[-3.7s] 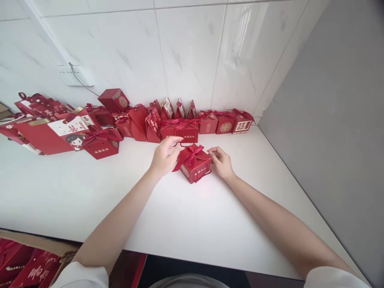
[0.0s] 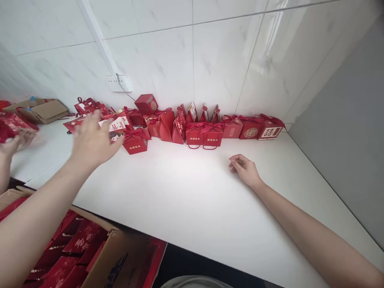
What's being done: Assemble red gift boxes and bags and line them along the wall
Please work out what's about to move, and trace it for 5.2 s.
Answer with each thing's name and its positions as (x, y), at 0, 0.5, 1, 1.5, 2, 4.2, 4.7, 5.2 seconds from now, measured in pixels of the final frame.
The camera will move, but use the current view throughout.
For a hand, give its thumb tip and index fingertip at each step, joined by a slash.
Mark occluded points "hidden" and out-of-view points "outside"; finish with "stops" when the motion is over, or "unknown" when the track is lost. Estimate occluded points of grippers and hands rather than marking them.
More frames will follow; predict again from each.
triangular red floral gift box: (179, 127) (178, 127) (191, 154) (218, 169) (216, 166) (209, 165) stops
left hand: (124, 136)/(112, 120) (177, 121)/(174, 124) (182, 147)/(177, 149) (214, 154)/(205, 158) (211, 151)/(209, 157) unknown
right hand: (231, 159)/(231, 162) (229, 159)/(228, 161) (229, 158)/(227, 158) (224, 150)/(217, 141) (228, 143)/(225, 141) unknown

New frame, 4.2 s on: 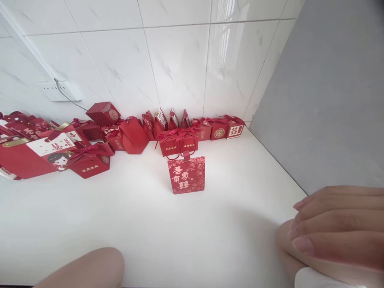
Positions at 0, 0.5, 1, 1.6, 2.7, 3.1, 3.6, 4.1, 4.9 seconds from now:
triangular red floral gift box: (187, 175) (187, 175) (187, 175) (181, 153) (186, 151) (190, 157) (184, 160) (182, 157) (167, 144)
red gift box with cord handles and gold emblem: (170, 145) (170, 145) (170, 145) (170, 145) (170, 145) (170, 145) (160, 140) (153, 143) (149, 140)

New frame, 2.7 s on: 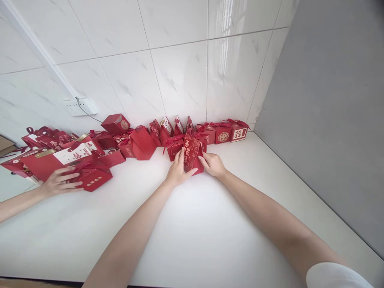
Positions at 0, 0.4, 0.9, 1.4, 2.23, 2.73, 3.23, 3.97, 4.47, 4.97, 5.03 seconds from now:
triangular red floral gift box: (193, 155) (196, 161) (190, 164) (188, 161) (174, 149) (172, 149) (173, 149) (177, 149) stops
red gift box with cord handles and gold emblem: (201, 143) (201, 143) (201, 143) (201, 143) (201, 143) (201, 143) (197, 143) (274, 149) (268, 141) (263, 133) (264, 132)
red gift box with cord handles and gold emblem: (175, 149) (175, 149) (169, 145) (162, 148) (158, 146) stops
left hand: (195, 169)/(184, 148) (186, 163)/(187, 149) (183, 158)/(179, 149) (177, 157)/(166, 149) (162, 150)/(178, 148) (161, 151)/(179, 148) (159, 149)/(179, 148) (162, 149)/(181, 148) (163, 149)/(182, 149) (168, 150)/(183, 149) (170, 150)/(181, 148)
right hand: (199, 157)/(201, 162) (202, 159)/(198, 146) (194, 169)/(195, 146) (192, 178)/(194, 148) (197, 158)/(196, 147) (203, 156)/(203, 147) (203, 149)/(204, 148) (278, 125)/(285, 120) unknown

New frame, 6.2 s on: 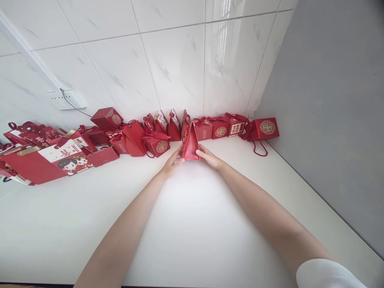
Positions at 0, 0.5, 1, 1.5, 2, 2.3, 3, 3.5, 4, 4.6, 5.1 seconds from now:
triangular red floral gift box: (191, 143) (187, 149) (185, 146) (185, 144) (187, 143) (186, 143) (186, 147) (186, 148) (187, 148) (184, 148) (185, 151)
left hand: (183, 159)/(184, 144) (174, 150)/(182, 149) (175, 151)/(174, 144) (176, 151)/(175, 141) (179, 154)/(172, 141) (178, 155)/(172, 141) (176, 151)/(179, 147) (176, 151)/(179, 147) (174, 150)/(179, 147) (177, 152)/(172, 143) (182, 157)/(176, 144)
right hand: (197, 149)/(191, 145) (200, 148)/(201, 145) (200, 152)/(200, 145) (199, 150)/(199, 148) (200, 146)/(200, 147) (200, 147)/(200, 147) (196, 152)/(196, 144) (196, 153)/(195, 147) (197, 154)/(195, 147) (195, 155)/(195, 152) (201, 144)/(196, 154)

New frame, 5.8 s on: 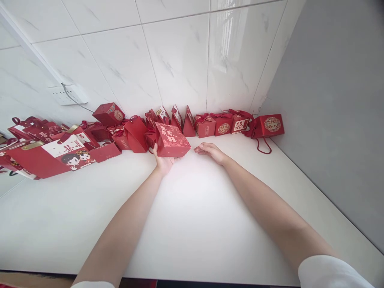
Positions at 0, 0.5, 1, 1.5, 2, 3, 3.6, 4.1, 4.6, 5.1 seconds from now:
triangular red floral gift box: (172, 141) (181, 145) (184, 144) (185, 148) (184, 153) (182, 166) stops
left hand: (156, 143)/(174, 139) (166, 142)/(192, 149) (170, 145)/(189, 145) (172, 150)/(180, 148) unknown
right hand: (200, 146)/(197, 150) (199, 145)/(196, 149) (200, 145)/(195, 148) (200, 146)/(195, 148) (200, 146)/(195, 146) (190, 150)/(190, 139) (188, 158)/(179, 148) (187, 161)/(180, 148) (185, 166)/(180, 150) (189, 159)/(188, 142)

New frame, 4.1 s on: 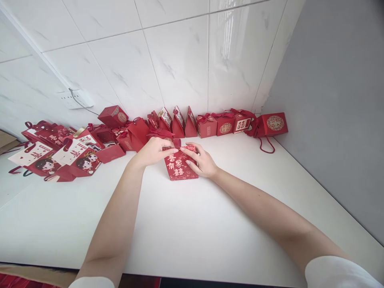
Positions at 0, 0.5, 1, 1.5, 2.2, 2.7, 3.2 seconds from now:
left hand: (177, 150)/(169, 156) (178, 151)/(173, 156) (179, 153)/(174, 157) (184, 155)/(174, 157) (185, 147)/(181, 148) (180, 149)/(167, 156) (181, 155)/(171, 158)
right hand: (188, 161)/(181, 149) (187, 166)/(182, 150) (191, 159)/(189, 142) (190, 156)/(186, 153) stops

